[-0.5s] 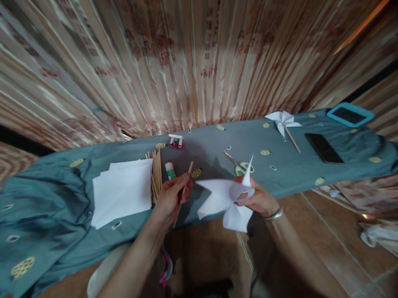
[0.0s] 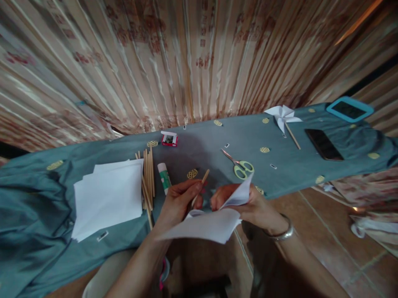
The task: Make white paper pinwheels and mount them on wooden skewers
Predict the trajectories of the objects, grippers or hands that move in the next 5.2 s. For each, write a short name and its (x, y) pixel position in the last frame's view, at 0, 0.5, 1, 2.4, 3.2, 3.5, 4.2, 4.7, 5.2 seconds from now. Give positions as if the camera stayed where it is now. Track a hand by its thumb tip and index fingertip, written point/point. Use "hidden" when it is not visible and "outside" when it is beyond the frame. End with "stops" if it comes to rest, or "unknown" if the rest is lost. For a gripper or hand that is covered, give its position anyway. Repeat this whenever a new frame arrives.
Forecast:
white paper pinwheel: (213, 217) (205, 238) (218, 234) (213, 235) (213, 232) (214, 235) (216, 234) (215, 234) (216, 230)
wooden skewer: (195, 197) (194, 208) (191, 210) (193, 215) (191, 214) (192, 214) (184, 218) stops
left hand: (206, 184)/(205, 188) (209, 191)/(204, 208) (209, 198)/(213, 197) (204, 206)/(211, 198) (203, 205)/(211, 198) (203, 206)/(211, 199) (201, 208)/(213, 200) (203, 207)/(213, 202) (204, 207)/(213, 204)
right hand: (225, 215)/(218, 212) (217, 223)/(211, 223) (221, 214)/(213, 209) (219, 208)/(209, 208) (218, 207)/(209, 207) (221, 209)/(210, 209) (217, 210)/(212, 208) (218, 209)/(213, 206) (219, 209)/(217, 206)

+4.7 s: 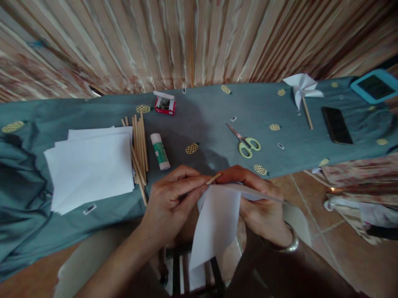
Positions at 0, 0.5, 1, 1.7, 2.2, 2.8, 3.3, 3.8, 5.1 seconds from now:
white paper pinwheel: (219, 217) (219, 212) (217, 211) (215, 215) (218, 214) (220, 183) (224, 215) (223, 220) (213, 208)
wooden skewer: (183, 197) (181, 199) (179, 197) (175, 198) (173, 199) (180, 191) (179, 202) (175, 205) (168, 208)
left hand: (205, 186)/(218, 181) (206, 186)/(217, 183) (204, 186)/(216, 183) (204, 186)/(216, 186) (202, 186)/(219, 184) (207, 175)/(212, 175) (208, 189)/(218, 192) (207, 195)/(216, 195) (197, 201)/(212, 199)
right hand: (223, 189)/(218, 186) (224, 190)/(222, 186) (226, 190)/(214, 176) (220, 192)/(213, 182) (224, 193)/(213, 185) (216, 179)/(209, 174) (226, 193)/(217, 184) (227, 199)/(214, 187) (219, 201)/(205, 190)

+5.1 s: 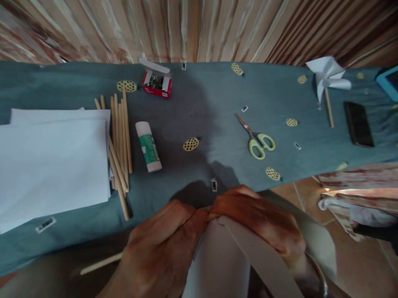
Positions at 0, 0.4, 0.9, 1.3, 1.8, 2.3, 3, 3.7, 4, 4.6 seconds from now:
white paper pinwheel: (227, 252) (210, 226) (214, 185) (212, 177) (210, 177) (209, 174) (210, 175) (214, 180) (219, 174) (222, 156)
wooden skewer: (152, 243) (155, 222) (165, 200) (166, 195) (168, 194) (170, 192) (166, 195) (170, 198) (175, 192) (183, 185)
left hand: (200, 233)/(219, 223) (200, 203)/(207, 208) (189, 189)/(198, 193) (191, 182)/(192, 196) (192, 184)/(193, 197) (190, 185)/(187, 202) (193, 182)/(195, 194) (194, 187)/(192, 202) (200, 192)/(200, 186) (196, 193)/(190, 183)
right hand: (236, 237)/(213, 216) (217, 205)/(206, 200) (214, 193)/(225, 191) (209, 184)/(222, 182) (207, 182)/(224, 182) (206, 180)/(226, 184) (211, 184)/(218, 179) (210, 184)/(225, 183) (217, 180)/(221, 174) (227, 161)/(220, 156)

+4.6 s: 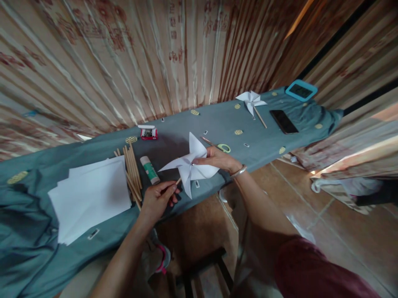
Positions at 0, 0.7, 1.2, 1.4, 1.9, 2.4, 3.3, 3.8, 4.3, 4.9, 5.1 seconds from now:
white paper pinwheel: (192, 163) (178, 148) (168, 134) (163, 131) (158, 129) (162, 121) (170, 121) (185, 127) (188, 128) (186, 128) (190, 131)
wooden skewer: (174, 185) (169, 178) (168, 173) (166, 169) (165, 168) (169, 159) (174, 162) (181, 166) stops
left hand: (181, 186)/(180, 185) (174, 175)/(173, 173) (171, 165)/(168, 162) (169, 162)/(166, 159) (166, 161)/(164, 157) (172, 164)/(169, 160) (177, 166)/(174, 162) (183, 170)/(180, 166) (185, 172)/(182, 168) stops
right hand: (193, 164)/(193, 164) (212, 130)/(205, 137) (190, 148)/(186, 148) (188, 153)/(180, 150) (178, 170)/(173, 169) (169, 185)/(170, 194) (189, 169)/(180, 168) (218, 145)/(216, 122) (215, 146)/(210, 130) (219, 148)/(208, 152) (228, 141)/(225, 121)

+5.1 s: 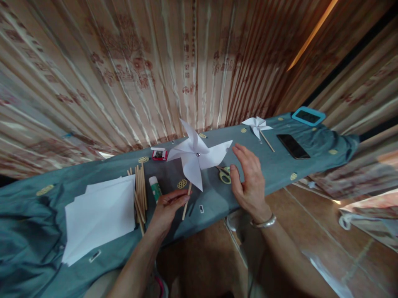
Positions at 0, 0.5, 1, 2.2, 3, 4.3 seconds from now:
white paper pinwheel: (198, 155) (198, 154) (194, 153) (185, 150) (238, 117) (248, 124)
wooden skewer: (189, 190) (189, 189) (186, 189) (187, 188) (238, 149) (255, 139)
right hand: (233, 167)/(230, 149) (220, 175)/(212, 164) (209, 189)/(198, 182) (184, 212)/(186, 214) (230, 163)/(236, 168) (252, 149)/(258, 149)

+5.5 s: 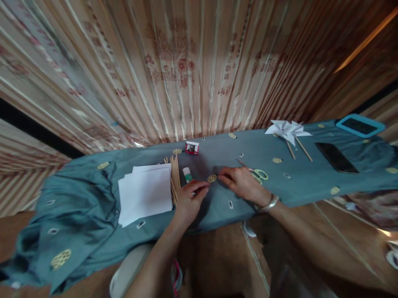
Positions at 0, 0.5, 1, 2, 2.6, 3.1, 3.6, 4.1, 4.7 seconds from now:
white paper square sheet: (151, 190) (151, 190) (151, 190) (151, 192) (150, 189) (187, 178) (226, 183) stops
left hand: (208, 189)/(212, 185) (160, 188)/(160, 179) (160, 191)/(163, 184) (151, 187)/(153, 181) (144, 187)/(147, 180) (181, 191)/(186, 183) (216, 196)/(225, 194) (217, 201)/(223, 196) (224, 197)/(224, 200)
right hand: (220, 177)/(218, 179) (173, 208)/(169, 192) (170, 209)/(166, 208) (167, 207)/(173, 210) (165, 204)/(169, 207) (204, 177)/(197, 174) (250, 206)/(240, 200) (237, 204)/(229, 198) (236, 194)/(241, 204)

